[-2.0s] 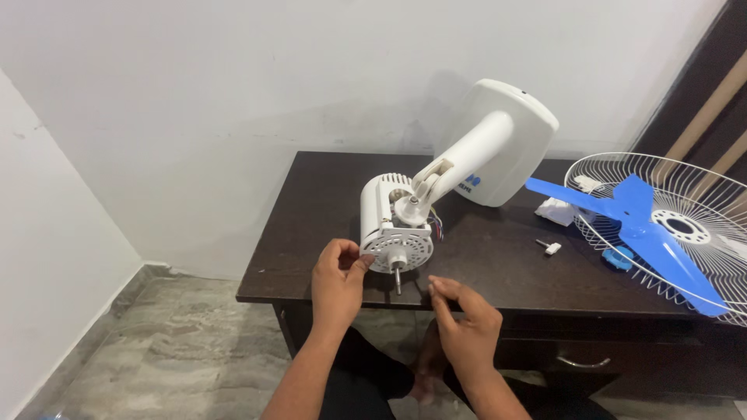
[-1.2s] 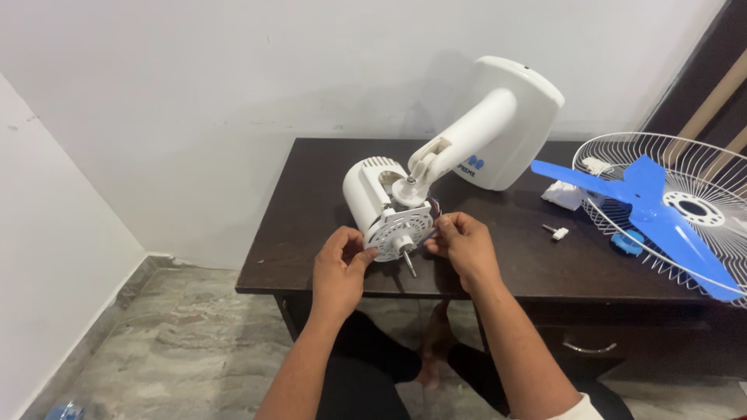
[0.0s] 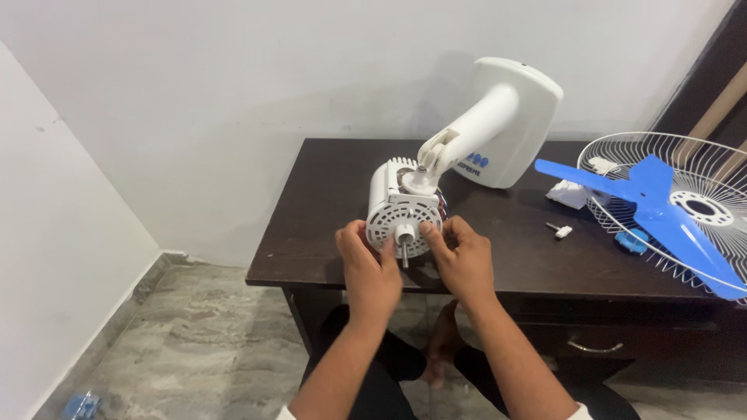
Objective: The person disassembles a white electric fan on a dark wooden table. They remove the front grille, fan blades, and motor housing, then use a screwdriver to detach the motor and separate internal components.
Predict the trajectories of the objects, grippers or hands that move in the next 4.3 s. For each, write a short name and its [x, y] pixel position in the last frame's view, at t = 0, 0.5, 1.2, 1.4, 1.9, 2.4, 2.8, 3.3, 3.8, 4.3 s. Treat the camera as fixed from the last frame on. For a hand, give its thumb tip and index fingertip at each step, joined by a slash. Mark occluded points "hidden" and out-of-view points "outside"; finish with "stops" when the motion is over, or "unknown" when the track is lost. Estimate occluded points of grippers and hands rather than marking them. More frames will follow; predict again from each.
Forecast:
white fan stand with motor: [462, 138] [467, 137] [481, 137] [480, 137] [475, 135] [477, 133] [477, 138] [477, 142] [490, 143] [502, 158]
white cylindrical motor housing: [390, 184] [400, 183] [402, 183] [399, 181] [394, 181] [396, 181] [399, 183] [400, 186] [408, 185] [415, 173]
small blue screwdriver: hidden hidden [442, 252] [438, 258] [427, 262] [425, 270] [421, 272] [421, 274] [420, 281] [474, 218]
left hand: [396, 233]/[365, 220] [417, 224]/[371, 197] [415, 227]/[364, 218] [413, 224]/[367, 227] [405, 223]/[366, 230] [402, 224]/[368, 231] [403, 227]/[370, 233] [407, 234]/[373, 238] [410, 234]/[376, 236] [410, 225]/[364, 207]
right hand: [423, 225]/[437, 244] [430, 229]/[437, 250] [447, 263]/[443, 252] [444, 262]/[446, 252] [430, 272]/[431, 258] [428, 281]/[431, 269] [426, 279]/[431, 271] [430, 278]/[423, 284] [432, 286]/[428, 292] [470, 239]/[455, 229]

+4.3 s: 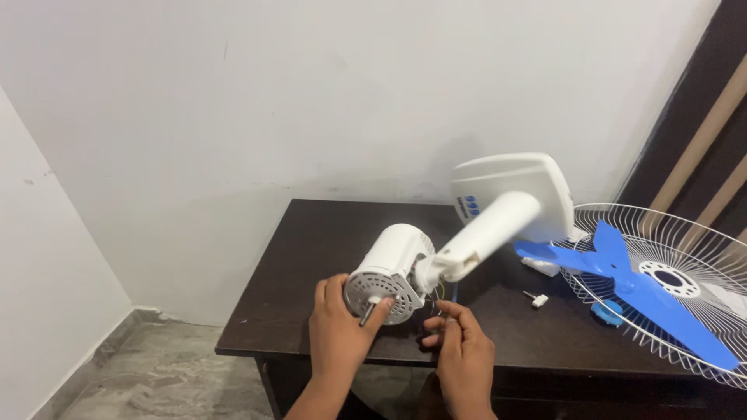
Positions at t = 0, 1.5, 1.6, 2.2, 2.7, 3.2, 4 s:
white fan stand with motor: [479, 239] [452, 256] [450, 257] [450, 255] [456, 256] stops
round white perforated motor cover: [379, 296] [350, 277] [350, 279] [352, 285] [350, 291] [337, 297] [353, 331]
white cylindrical motor housing: [397, 252] [362, 246] [363, 247] [364, 246] [367, 255] stops
small blue screwdriver: [454, 296] [505, 271] [504, 273] [504, 271] [508, 275] [511, 279] [508, 341]
left hand: [391, 303]/[348, 283] [354, 287]/[323, 250] [355, 288]/[325, 250] [355, 293]/[328, 253] [354, 297]/[329, 258] [337, 300]/[309, 267] [359, 339]/[292, 297]
right hand: [451, 318]/[436, 307] [459, 284]/[496, 251] [457, 284]/[495, 249] [457, 287]/[497, 253] [463, 287]/[502, 253] [465, 291]/[502, 256] [474, 350]/[480, 314]

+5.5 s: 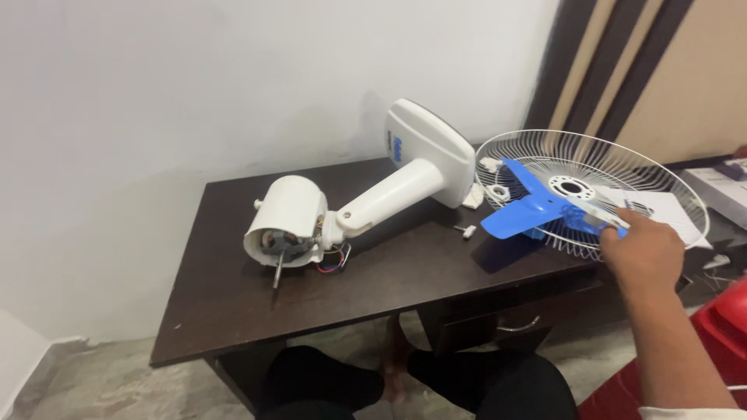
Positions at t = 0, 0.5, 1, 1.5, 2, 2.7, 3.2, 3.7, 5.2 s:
white fan stand with motor: [383, 199] [383, 199] [383, 199] [383, 199] [377, 214] [382, 206] [377, 204] [375, 205] [363, 208]
round white perforated motor cover: [600, 213] [591, 238] [597, 232] [564, 252] stops
white cylindrical motor housing: [288, 215] [288, 215] [288, 215] [288, 215] [277, 230] [287, 239] [281, 244] [285, 268] [254, 257]
left hand: [299, 308]/[216, 236] [263, 293]/[222, 252] [239, 260]/[214, 251] [250, 226]/[225, 218] [253, 235]/[242, 228] [280, 237]/[256, 226] [268, 239]/[240, 229] [239, 242]/[263, 217] [216, 235]/[232, 216]
right hand: [612, 234]/[623, 217] [611, 252]/[618, 220] [617, 242]/[637, 214] [391, 244]/[408, 217] [372, 227]/[367, 234] [362, 215]/[363, 215] [360, 215]/[359, 217] [362, 213]/[361, 217] [358, 210]/[354, 218]

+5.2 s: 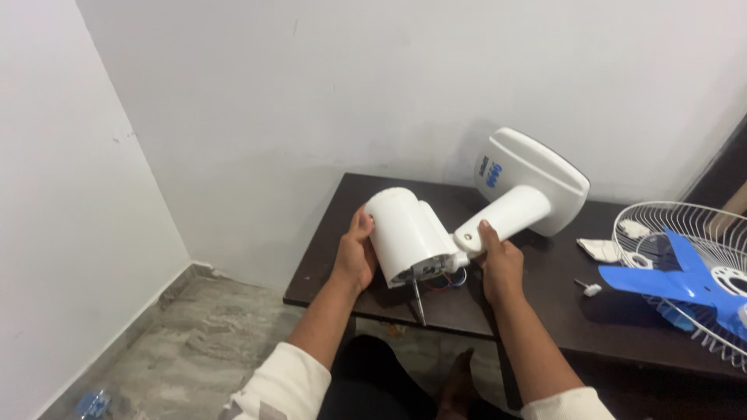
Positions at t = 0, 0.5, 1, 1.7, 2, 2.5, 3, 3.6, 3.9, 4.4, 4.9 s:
white fan stand with motor: [496, 223] [484, 217] [486, 218] [454, 200] [455, 197] [462, 184] [467, 188] [475, 188] [478, 189] [475, 184] [474, 181]
white cylindrical motor housing: [407, 234] [399, 238] [399, 234] [376, 224] [383, 226] [394, 212] [398, 218] [401, 223] stops
small blue screwdriver: hidden hidden [517, 234] [489, 230] [476, 229] [453, 226] [464, 226] [474, 227] stops
left hand: [364, 209]/[375, 198] [350, 206]/[380, 216] [359, 206]/[377, 211] [330, 206]/[336, 204] [347, 202]/[353, 199] [367, 208]/[358, 194] [370, 216]/[373, 197] [376, 225]/[377, 198] [373, 232]/[365, 188] [379, 233]/[365, 192] [386, 229]/[365, 196]
right hand: [487, 224]/[477, 231] [467, 226]/[473, 232] [470, 224]/[491, 225] [403, 270]/[412, 268] [420, 260]/[430, 260] [438, 240]/[446, 242] [449, 238]/[456, 244] [458, 241]/[463, 246] [462, 240]/[466, 246] [464, 235]/[468, 240] [461, 235]/[465, 239]

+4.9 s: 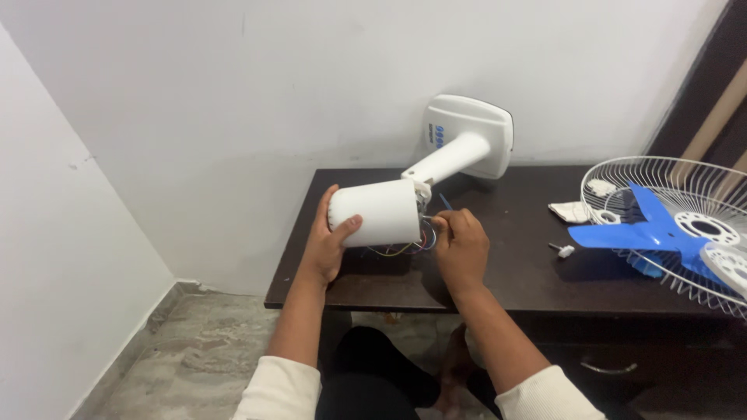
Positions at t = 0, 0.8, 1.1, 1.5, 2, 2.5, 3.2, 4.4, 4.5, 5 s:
white fan stand with motor: [441, 163] [429, 175] [436, 172] stops
white cylindrical motor housing: [375, 213] [360, 227] [350, 224] [302, 243] [345, 203] [342, 202] [355, 202] [564, 157] [621, 166] [663, 177]
small blue screwdriver: [447, 204] [437, 211] [440, 207] [437, 214] [434, 223] [436, 223] [440, 206] hidden hidden [663, 189]
left hand: [360, 220]/[337, 189] [340, 230]/[326, 197] [326, 227]/[314, 201] [278, 251]/[252, 246] [295, 207]/[305, 198] [291, 217]/[310, 201] [318, 209]/[311, 191] [344, 218]/[348, 206] [349, 219]/[354, 207] [365, 233]/[362, 209]
right hand: [434, 217]/[439, 222] [425, 226]/[429, 228] [427, 228]/[433, 230] [428, 239]/[434, 239] [421, 234]/[426, 235] [424, 233]/[427, 236] [433, 223]/[429, 216] [610, 213]/[607, 214] [637, 199]/[643, 202] [647, 205]/[653, 202]

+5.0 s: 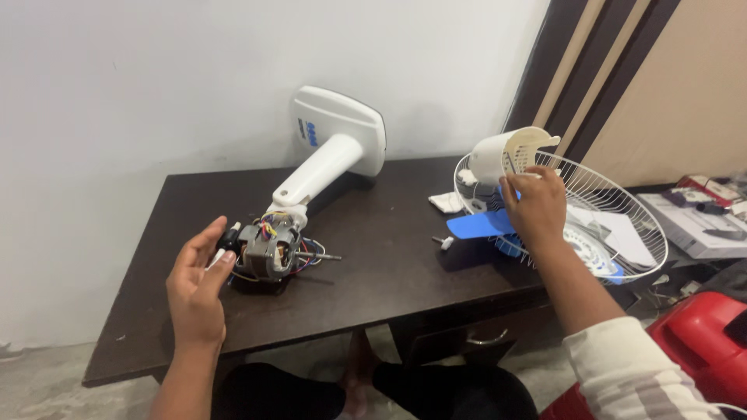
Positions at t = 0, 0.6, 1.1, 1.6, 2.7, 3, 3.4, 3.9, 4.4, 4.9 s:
white fan stand with motor: [315, 174] [304, 175] [309, 181] [308, 177] [261, 187] stops
white cylindrical motor housing: [510, 156] [486, 165] [482, 171] stops
small blue screwdriver: [511, 167] [523, 149] [312, 228] [283, 265] [302, 251] [306, 248] [292, 254] [271, 264] stops
left hand: [227, 258]/[220, 228] [231, 255]/[219, 240] [211, 262]/[199, 245] [212, 265]/[204, 244] [232, 265]/[221, 244] [246, 269]/[227, 242] [243, 264]/[229, 243] [246, 261]/[238, 244] stops
right hand: [502, 183]/[506, 179] [511, 167]/[509, 165] [321, 250]/[322, 208] [292, 267]/[287, 272] [318, 256]/[309, 261] [321, 254]/[311, 259] [302, 264]/[296, 263] [287, 278]/[281, 277] stops

